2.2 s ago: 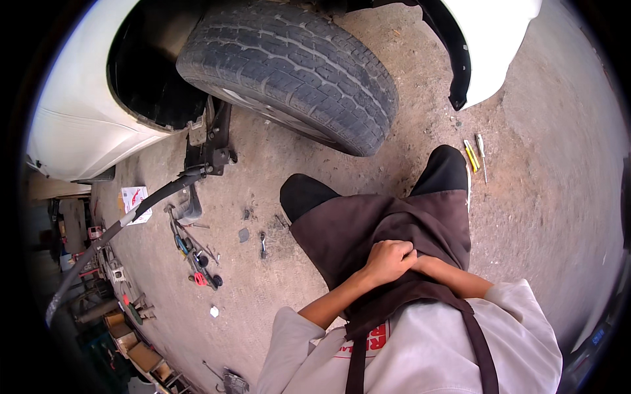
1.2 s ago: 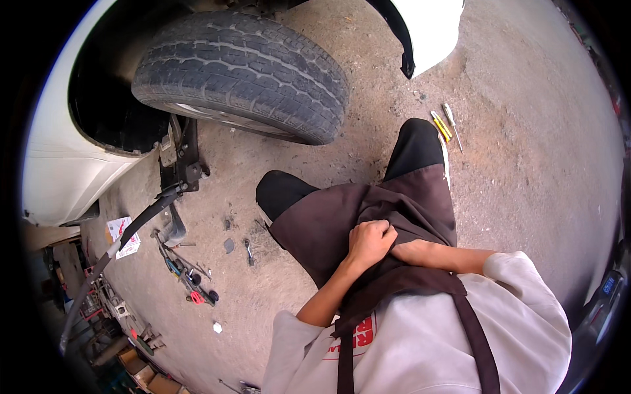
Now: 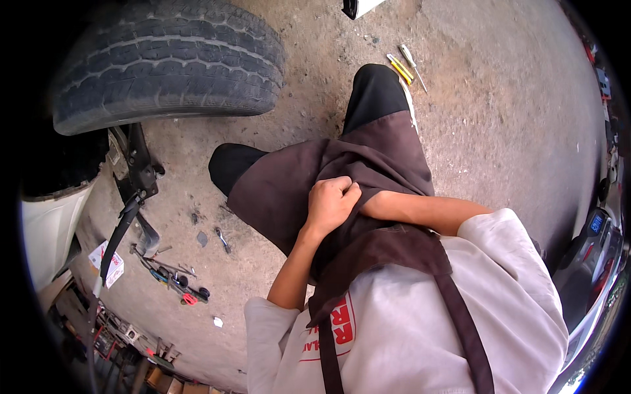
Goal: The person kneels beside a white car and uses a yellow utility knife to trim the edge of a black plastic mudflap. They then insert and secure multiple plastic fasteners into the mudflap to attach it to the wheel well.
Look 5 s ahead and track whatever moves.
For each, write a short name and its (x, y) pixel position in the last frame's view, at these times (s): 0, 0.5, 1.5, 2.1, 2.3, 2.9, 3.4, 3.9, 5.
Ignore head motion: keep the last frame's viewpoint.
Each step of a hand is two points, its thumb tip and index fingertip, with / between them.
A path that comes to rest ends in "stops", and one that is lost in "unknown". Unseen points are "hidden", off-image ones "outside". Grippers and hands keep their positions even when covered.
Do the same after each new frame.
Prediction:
right hand: (356, 210)/(353, 211) (365, 217)/(362, 217) (378, 193)/(358, 202) (362, 203)/(357, 203) (358, 206)/(351, 205) (378, 202)/(361, 209) (383, 203)/(361, 208) (374, 207)/(375, 206) (375, 208)/(362, 208)

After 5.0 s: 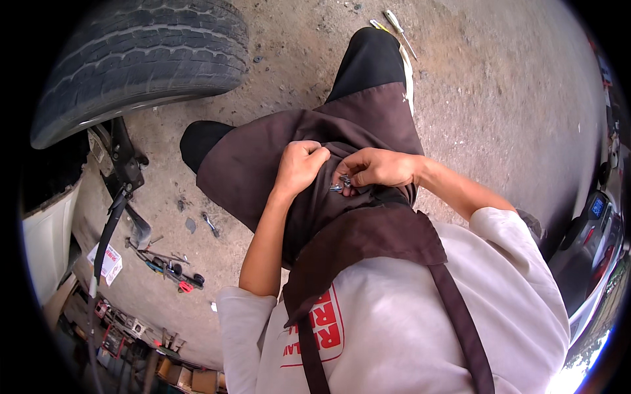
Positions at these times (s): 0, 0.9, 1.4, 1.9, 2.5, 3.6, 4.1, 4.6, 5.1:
right hand: (355, 184)/(340, 185) (322, 187)/(319, 187) (345, 195)/(349, 192) (354, 177)/(344, 183) (348, 179)/(341, 184) (356, 178)/(344, 179) (360, 174)/(341, 177) (363, 178)/(344, 180) (361, 176)/(356, 173)

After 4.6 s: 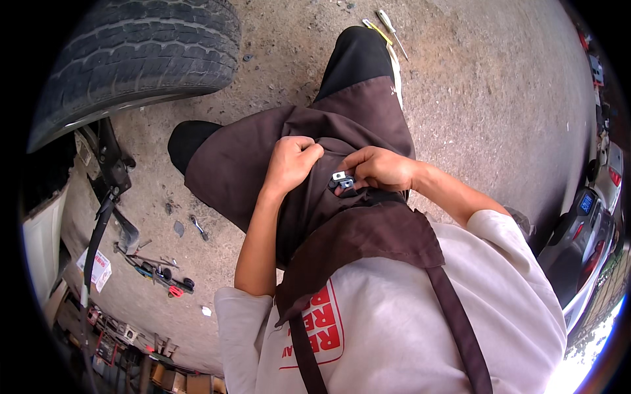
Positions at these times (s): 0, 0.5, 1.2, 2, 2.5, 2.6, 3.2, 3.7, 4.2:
small metal clip: hidden hidden hidden (284, 128) (285, 92) (286, 84) (290, 34) outside hidden
left hand: (317, 148)/(303, 158) (323, 145)/(308, 155) (322, 139)/(323, 152) (302, 114)/(304, 112) (307, 93)/(302, 91) (316, 91)/(310, 87) (290, 35)/(291, 30) outside unknown
right hand: (357, 179)/(337, 181) (353, 176)/(349, 173) (342, 159)/(318, 159) (313, 118)/(282, 101) (299, 90)/(286, 101) (298, 87)/(288, 101) (329, 41)/(314, 42) unknown

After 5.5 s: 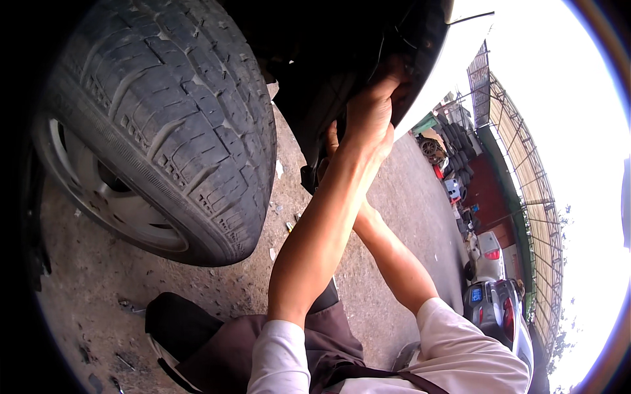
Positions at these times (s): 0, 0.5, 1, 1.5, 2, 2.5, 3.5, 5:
left hand: (396, 61)/(405, 59) (411, 63)/(417, 53) (409, 69)/(413, 68) (438, 86)/(431, 80) (431, 85)/(429, 82) (409, 151)/(394, 109) (425, 98)/(395, 55) (237, 271)/(236, 271)
right hand: (320, 162)/(321, 133) (312, 171)/(315, 145) (328, 164)/(323, 121) (332, 166)/(335, 118) (330, 169)/(332, 126) (330, 175)/(338, 141) (325, 226)/(318, 217) (277, 244)/(271, 243)

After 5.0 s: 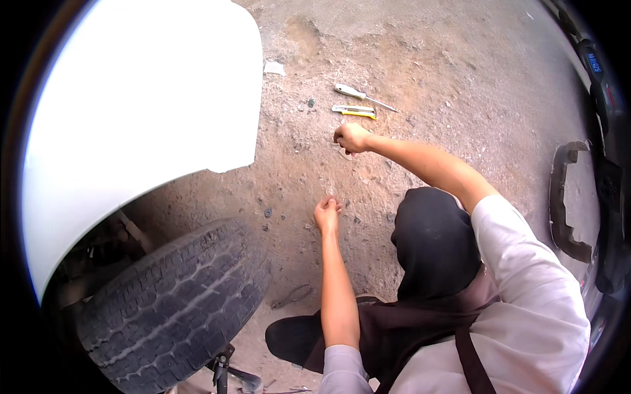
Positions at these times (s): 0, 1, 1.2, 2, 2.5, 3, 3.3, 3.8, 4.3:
small dark screw fastener: hidden hidden hidden (302, 109) (300, 111) (290, 149) (290, 145) (269, 174) (266, 130)
left hand: (331, 197)/(332, 194) (298, 163)/(306, 158) (298, 166)/(307, 162) (290, 186)/(296, 185) (278, 185)/(285, 179) (288, 163)/(286, 158) (287, 150)/(283, 144) (245, 176)/(250, 167) (211, 138)/(218, 129)
right hand: (343, 141)/(337, 144) (308, 159)/(309, 154) (309, 165)/(309, 159) (308, 111)/(308, 106) (310, 110)/(308, 109) (295, 148)/(295, 146) (297, 145)/(295, 139) (265, 168)/(276, 163) (264, 130)/(280, 132)

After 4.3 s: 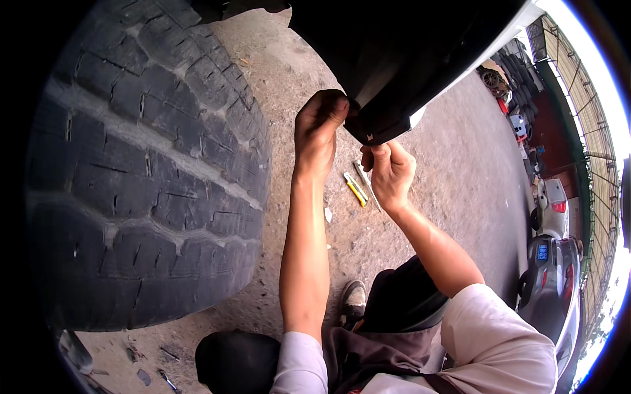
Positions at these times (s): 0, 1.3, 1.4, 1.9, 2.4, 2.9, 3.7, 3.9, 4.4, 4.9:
left hand: (343, 99)/(346, 101) (382, 123)/(371, 114) (380, 123)/(370, 116) (326, 91)/(341, 100) (336, 66)/(349, 87) (348, 75)/(350, 99) (409, 113)/(383, 77) (408, 109)/(388, 76) (367, 94)/(374, 76) (367, 107)/(352, 114)
right hand: (377, 139)/(365, 151) (376, 145)/(362, 156) (376, 145)/(362, 156) (377, 144)/(361, 159) (378, 144)/(363, 157) (373, 151)/(360, 154) (332, 189)/(391, 141) (329, 185)/(387, 138) (341, 178)/(385, 133) (362, 165)/(364, 154)

